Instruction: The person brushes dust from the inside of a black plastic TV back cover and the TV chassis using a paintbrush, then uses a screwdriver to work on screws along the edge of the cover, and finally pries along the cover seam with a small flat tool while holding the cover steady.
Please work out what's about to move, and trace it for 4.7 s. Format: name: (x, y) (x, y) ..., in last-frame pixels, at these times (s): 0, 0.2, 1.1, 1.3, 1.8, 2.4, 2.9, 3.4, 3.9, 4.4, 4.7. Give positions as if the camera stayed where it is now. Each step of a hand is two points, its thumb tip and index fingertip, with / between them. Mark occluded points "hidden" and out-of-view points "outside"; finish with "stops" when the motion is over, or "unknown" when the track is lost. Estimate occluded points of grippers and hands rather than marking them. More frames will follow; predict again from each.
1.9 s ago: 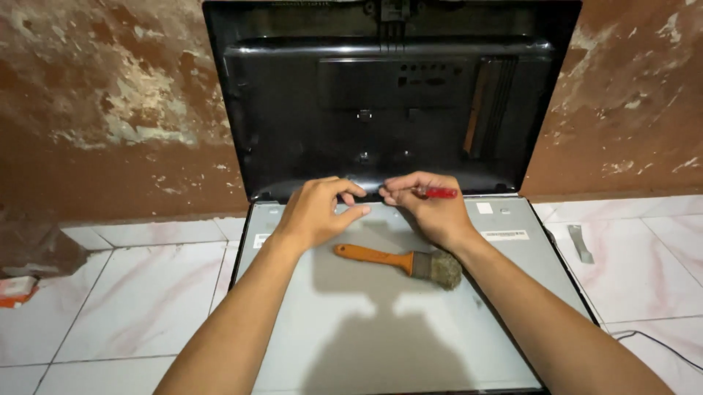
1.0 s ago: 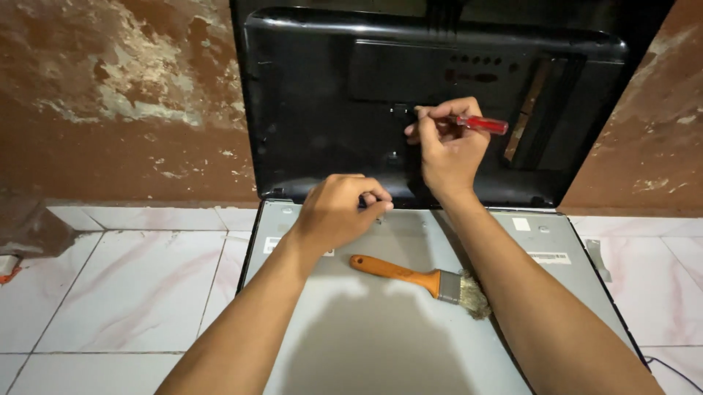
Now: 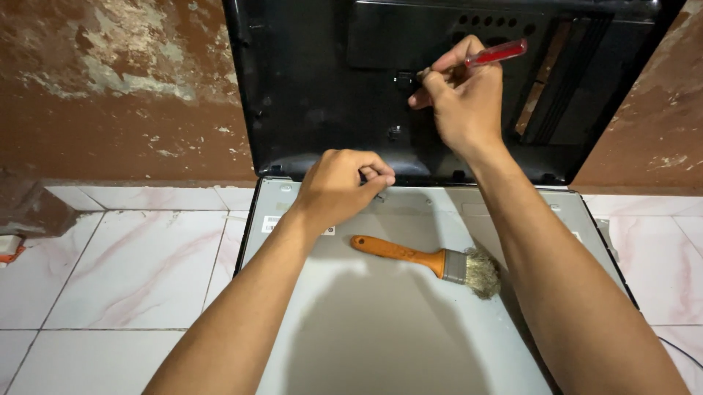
red-handled screwdriver: (475, 60) (477, 62) (479, 79) (480, 72) (462, 81) (445, 76) (444, 64) (442, 86) (434, 76) (445, 50) (440, 44)
right hand: (429, 73)/(444, 69) (429, 73)/(444, 71) (427, 82)/(447, 84) (429, 81)/(449, 83) (410, 84)/(424, 82) (409, 81)/(418, 80) (415, 84)/(425, 89) (409, 85)/(420, 91) (407, 82)/(414, 86) (414, 73)/(424, 78) (412, 73)/(423, 74)

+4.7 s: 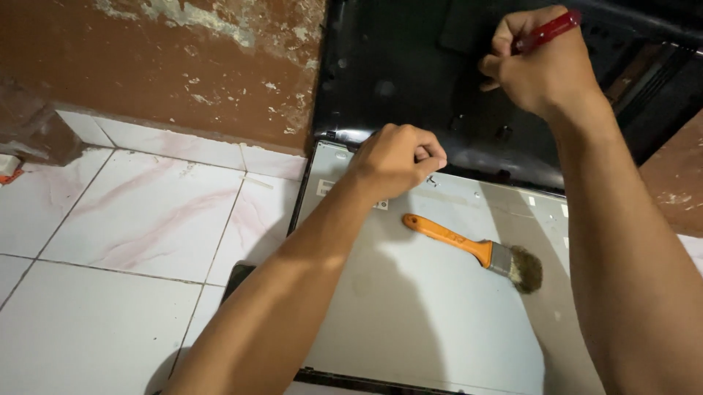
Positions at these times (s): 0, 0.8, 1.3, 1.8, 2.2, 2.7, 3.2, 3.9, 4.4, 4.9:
red-handled screwdriver: (532, 41) (573, 79) (556, 85) (559, 72) (557, 54) (553, 53) (575, 73) (569, 69) (560, 36) (539, 28)
right hand: (491, 65)/(507, 68) (513, 66)/(536, 76) (509, 70)/(533, 82) (507, 70)/(530, 81) (509, 69)/(530, 73) (509, 84)/(523, 84) (520, 73)/(537, 70) (516, 69)/(539, 73) (514, 66)/(533, 59) (517, 58)/(510, 58)

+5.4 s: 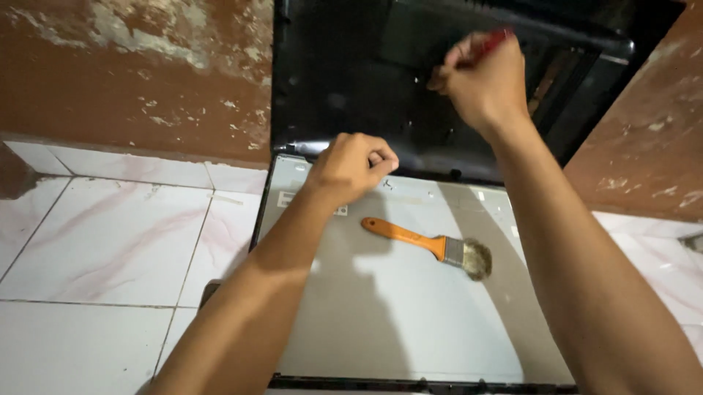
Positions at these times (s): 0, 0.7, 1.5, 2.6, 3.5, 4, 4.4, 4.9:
red-handled screwdriver: (483, 48) (468, 60) (459, 50) (457, 52) (480, 51) (439, 57) (441, 69) (443, 76)
right hand: (450, 75)/(450, 76) (480, 50)/(502, 42) (463, 32)/(481, 26) (465, 31)/(474, 37) (465, 32)/(485, 24) outside/(472, 3) outside/(495, 16) outside/(487, 29)

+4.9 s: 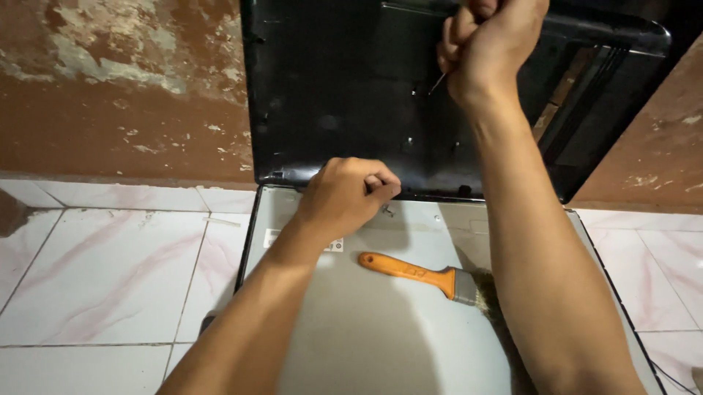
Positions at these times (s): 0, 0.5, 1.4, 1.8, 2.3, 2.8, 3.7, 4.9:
right hand: outside/(490, 21) outside/(500, 27) outside/(484, 41) outside/(503, 42) outside/(498, 41) outside/(489, 46) outside/(501, 38) (556, 2)/(503, 50)

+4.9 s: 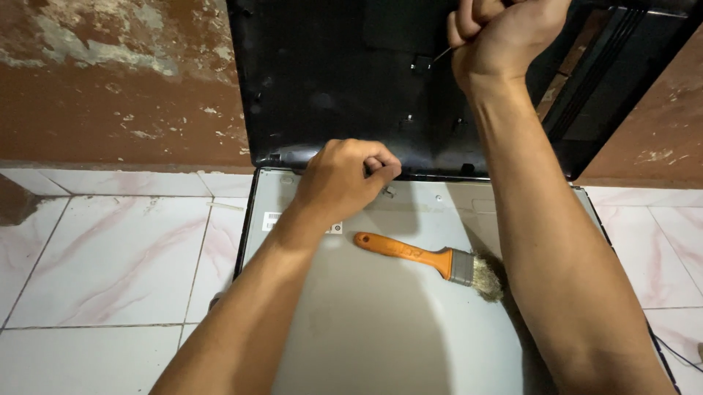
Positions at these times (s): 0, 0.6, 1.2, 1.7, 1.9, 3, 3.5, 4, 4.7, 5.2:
red-handled screwdriver: (445, 52) (444, 55) hidden hidden hidden (412, 54) (431, 52) (451, 51) (446, 54) (443, 53)
right hand: outside/(510, 16) outside/(496, 11) outside/(487, 10) outside outside outside/(428, 11) outside outside outside outside

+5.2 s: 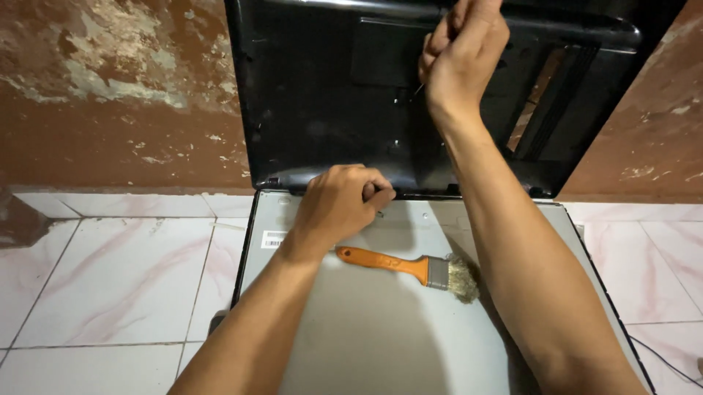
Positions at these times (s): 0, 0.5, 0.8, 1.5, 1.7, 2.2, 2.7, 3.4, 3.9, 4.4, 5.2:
red-handled screwdriver: (421, 87) (427, 85) (425, 85) (416, 96) (413, 99) (414, 161) (415, 210) (426, 182) (430, 209) (447, 202) (481, 199)
small metal clip: (403, 99) (403, 99) (403, 99) (399, 107) (376, 153) (376, 153) (380, 180) (375, 181) (403, 181) (418, 181) (401, 187)
left hand: (384, 196)/(387, 193) (383, 193)/(384, 188) (384, 194)/(386, 191) (386, 194)/(386, 190) (382, 192)/(385, 190) (367, 185)/(372, 176) (368, 181)/(375, 173) (366, 185)/(368, 179) (387, 182)/(387, 174) (402, 203)/(402, 176) (392, 200)/(394, 181)
right hand: outside/(455, 32) (541, 4)/(486, 36) outside/(484, 31) (470, 4)/(436, 36) (491, 0)/(449, 39) (477, 36)/(469, 66) (409, 219)/(407, 208) (424, 197)/(414, 184) (412, 198)/(413, 170) (414, 194)/(414, 177) (454, 171)/(435, 194)

